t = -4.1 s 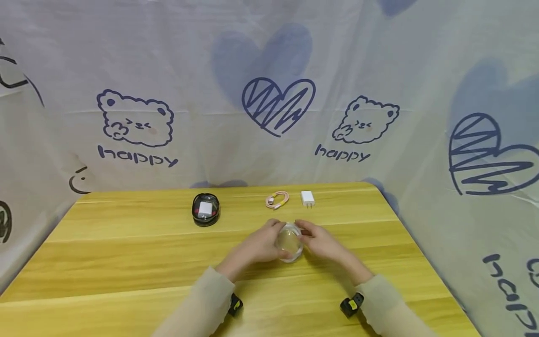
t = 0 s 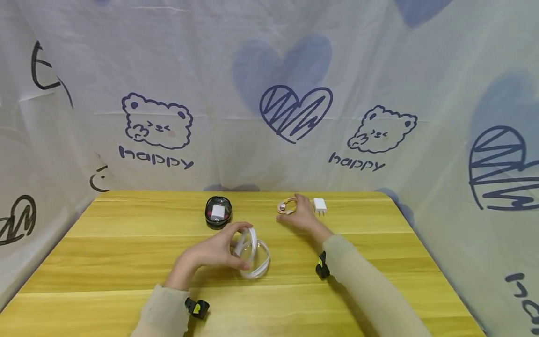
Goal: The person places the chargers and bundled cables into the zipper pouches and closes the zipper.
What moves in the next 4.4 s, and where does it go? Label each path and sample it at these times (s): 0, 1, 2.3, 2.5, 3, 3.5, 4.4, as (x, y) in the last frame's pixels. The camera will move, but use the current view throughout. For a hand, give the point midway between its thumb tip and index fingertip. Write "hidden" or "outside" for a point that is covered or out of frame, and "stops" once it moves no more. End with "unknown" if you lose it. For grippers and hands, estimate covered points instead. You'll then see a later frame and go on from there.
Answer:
coiled pink cable: (288, 206) (286, 212) (280, 219) (276, 224) (269, 240) (264, 252) (264, 258)
right hand: (284, 202) (280, 209) (274, 216) (270, 220) (263, 235) (258, 246) (260, 249)

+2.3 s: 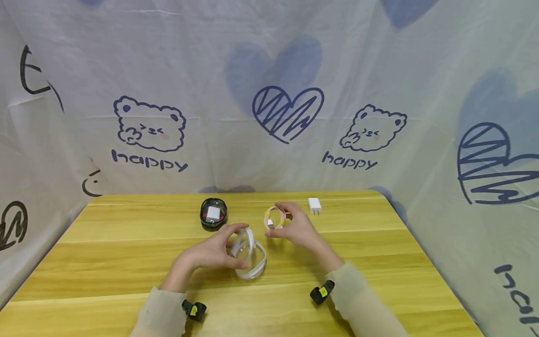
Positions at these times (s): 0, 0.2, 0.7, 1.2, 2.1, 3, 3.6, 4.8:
coiled pink cable: (275, 219) (271, 224) (264, 240) (260, 252) (260, 258) (259, 260) stops
right hand: (269, 216) (265, 220) (258, 235) (253, 247) (255, 249) (260, 248) (260, 249) (279, 215)

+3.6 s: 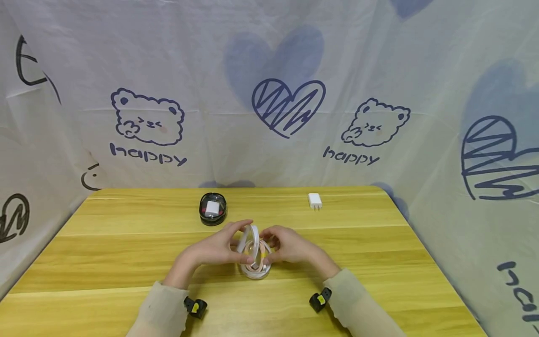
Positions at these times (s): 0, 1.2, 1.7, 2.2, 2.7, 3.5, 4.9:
white charger plug: (315, 199) (315, 199) (315, 199) (314, 201) (314, 203) (308, 213) (269, 235)
right hand: (260, 245) (279, 211) (302, 193) (310, 191) (309, 199) (301, 209) (264, 233)

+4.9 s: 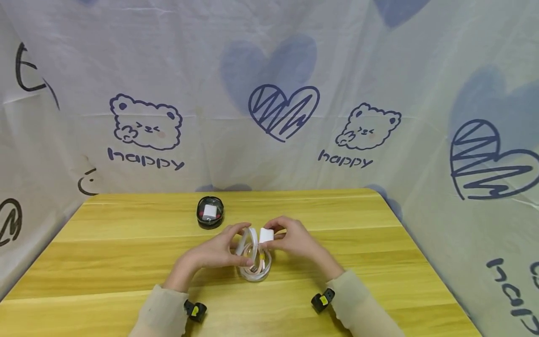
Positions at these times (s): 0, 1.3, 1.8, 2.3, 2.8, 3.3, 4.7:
white charger plug: (266, 236) (255, 251) (254, 251) (253, 252) (253, 253) (256, 256) (260, 256)
left hand: (251, 237) (252, 237) (254, 238) (257, 241) (257, 240) (259, 241) (267, 253)
right hand: (261, 234) (257, 244) (264, 249) (263, 252) (261, 256) (263, 253) (267, 244)

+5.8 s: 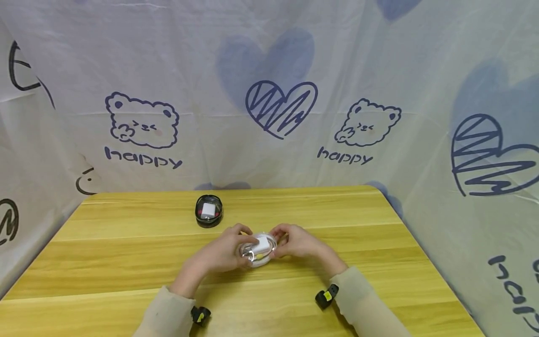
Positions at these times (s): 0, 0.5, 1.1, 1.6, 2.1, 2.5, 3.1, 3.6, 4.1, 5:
clear zipper pouch with white trim: (258, 250) (257, 255) (261, 258) (260, 258) (262, 262) stops
coiled pink cable: (259, 255) (258, 260) (261, 263) (261, 263) (263, 267) stops
white charger plug: (261, 244) (259, 250) (261, 255) (261, 254) (263, 260) stops
left hand: (253, 249) (254, 253) (257, 258) (259, 257) (259, 259) (259, 260) (260, 260) (260, 259) (265, 252) (265, 252)

